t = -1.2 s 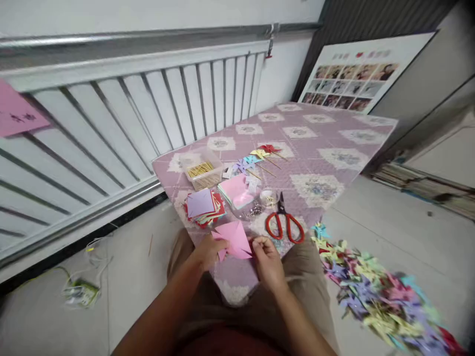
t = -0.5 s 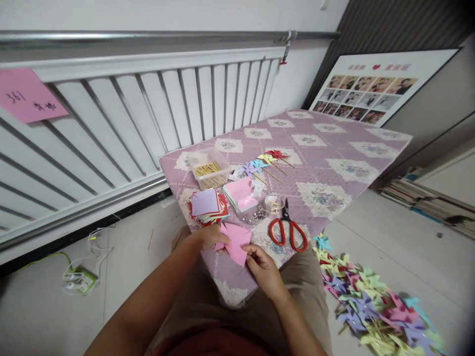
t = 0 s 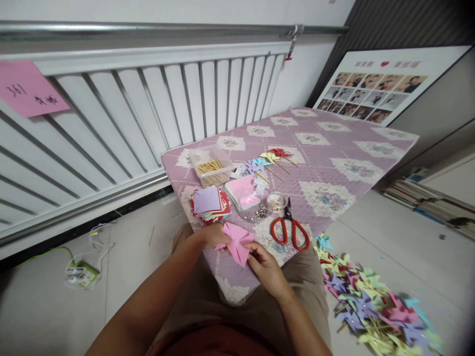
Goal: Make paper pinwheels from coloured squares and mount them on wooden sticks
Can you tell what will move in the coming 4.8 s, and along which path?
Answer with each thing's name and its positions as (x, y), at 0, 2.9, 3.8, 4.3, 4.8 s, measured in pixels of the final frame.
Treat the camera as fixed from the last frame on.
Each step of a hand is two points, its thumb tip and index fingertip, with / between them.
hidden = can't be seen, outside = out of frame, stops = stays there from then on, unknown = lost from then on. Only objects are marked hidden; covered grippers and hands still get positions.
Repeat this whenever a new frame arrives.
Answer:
pink paper pinwheel: (237, 243) (239, 238) (247, 237) stops
left hand: (230, 243)/(227, 247) (234, 235)/(234, 239) (252, 241)/(248, 239) (250, 238)/(246, 237) (247, 237)/(242, 238)
right hand: (246, 255)/(242, 248) (242, 240)/(255, 225) (250, 240)/(265, 228) unknown

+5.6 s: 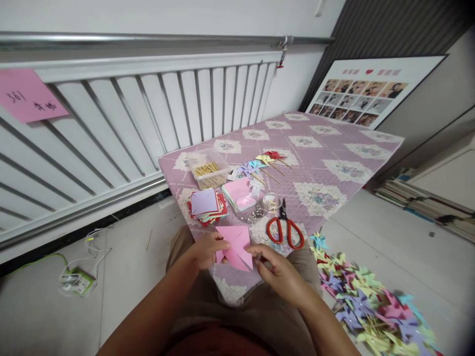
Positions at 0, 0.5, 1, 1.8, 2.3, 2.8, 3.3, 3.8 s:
pink paper pinwheel: (234, 246) (235, 249) (237, 250) (237, 250) (240, 248) (241, 247) (243, 248) (249, 239)
left hand: (232, 245)/(230, 237) (234, 252)/(234, 253) (235, 252)/(233, 248) (236, 253)/(239, 255) (238, 253)/(241, 253) stops
right hand: (256, 261)/(245, 252) (250, 259)/(245, 260) (243, 252)/(247, 262) (241, 251)/(247, 256) (243, 250)/(252, 224) (243, 250)/(255, 223) (243, 248)/(256, 225) (251, 237)/(263, 226)

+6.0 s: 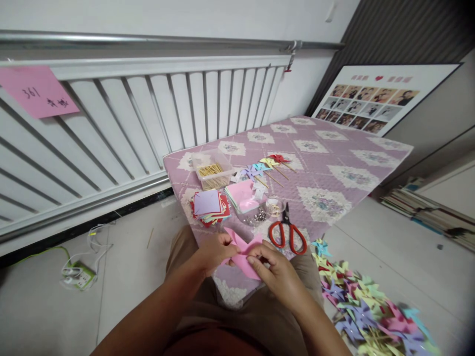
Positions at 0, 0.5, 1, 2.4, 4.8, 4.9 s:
pink paper pinwheel: (242, 252) (243, 252) (243, 250) (240, 237) (234, 231) (234, 232)
left hand: (240, 250)/(237, 251) (241, 252)/(239, 254) (241, 248)/(236, 251) (234, 237)/(236, 238) (230, 230)/(231, 231) (230, 230)/(231, 231)
right hand: (250, 255)/(253, 266) (249, 251)/(253, 261) (248, 247)/(252, 255) (245, 231)/(248, 216) (244, 213)/(245, 210) (243, 217)/(245, 214)

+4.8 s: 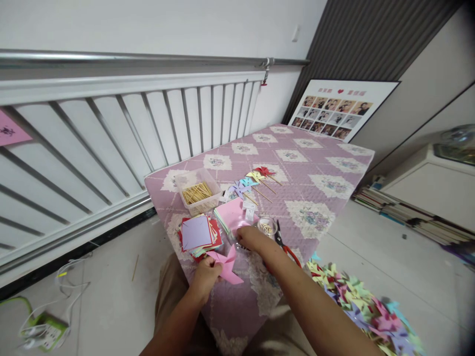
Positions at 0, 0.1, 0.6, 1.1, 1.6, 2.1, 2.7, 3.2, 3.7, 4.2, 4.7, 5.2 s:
pink paper pinwheel: (226, 265) (226, 265) (226, 265) (225, 263) (229, 264) (235, 261) (238, 264) (240, 265) (241, 269) (240, 269) (245, 270) (248, 276)
small metal thumbtack: hidden hidden hidden (242, 247) (239, 272) hidden hidden hidden hidden hidden hidden hidden
left hand: (222, 264)/(223, 265) (222, 264)/(223, 265) (222, 264)/(223, 265) (222, 263)/(224, 263) (226, 265)/(225, 269) (234, 266)/(237, 270) (239, 269)/(240, 279) (240, 271)/(241, 279) unknown
right hand: (235, 240)/(236, 235) (234, 244)/(236, 240) (231, 241)/(233, 238) (243, 247)/(247, 253) (240, 272)/(242, 278) (242, 270)/(239, 276) (247, 271)/(246, 277) (251, 272)/(248, 280) (251, 279)/(249, 288) (248, 278)/(249, 285) (247, 274)/(253, 252) (246, 277)/(243, 275)

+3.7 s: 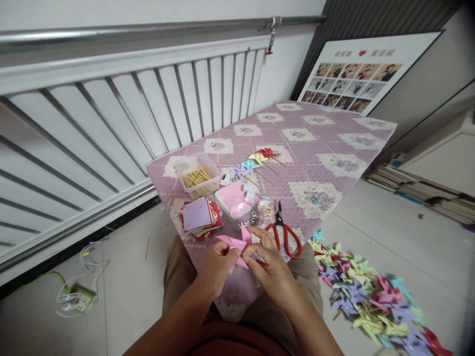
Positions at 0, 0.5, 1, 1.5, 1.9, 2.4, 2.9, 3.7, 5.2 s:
pink paper pinwheel: (237, 245) (237, 246) (242, 247) (245, 252) (245, 253) (243, 255) (243, 254) (234, 248) hidden
small metal thumbtack: hidden hidden hidden hidden hidden hidden (240, 253) (231, 247) hidden
right hand: (247, 254)/(245, 263) (244, 253)/(245, 260) (243, 249)/(250, 230) (242, 252)/(239, 251) (241, 254)/(241, 256) (239, 253)/(238, 255) (239, 250)/(238, 253) (235, 242)/(234, 244) (186, 182)/(189, 180)

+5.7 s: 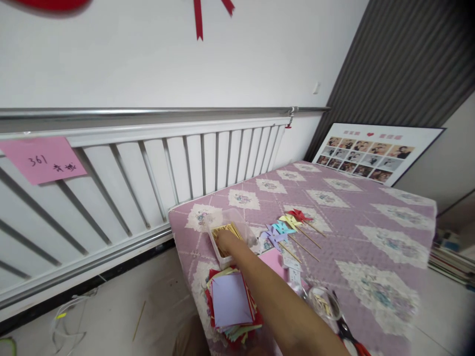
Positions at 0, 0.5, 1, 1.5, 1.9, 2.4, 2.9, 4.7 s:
wooden stick: hidden (253, 255) (305, 343) outside outside outside outside outside
right hand: (213, 241)/(215, 236) (258, 269)/(255, 257) outside outside outside outside outside outside

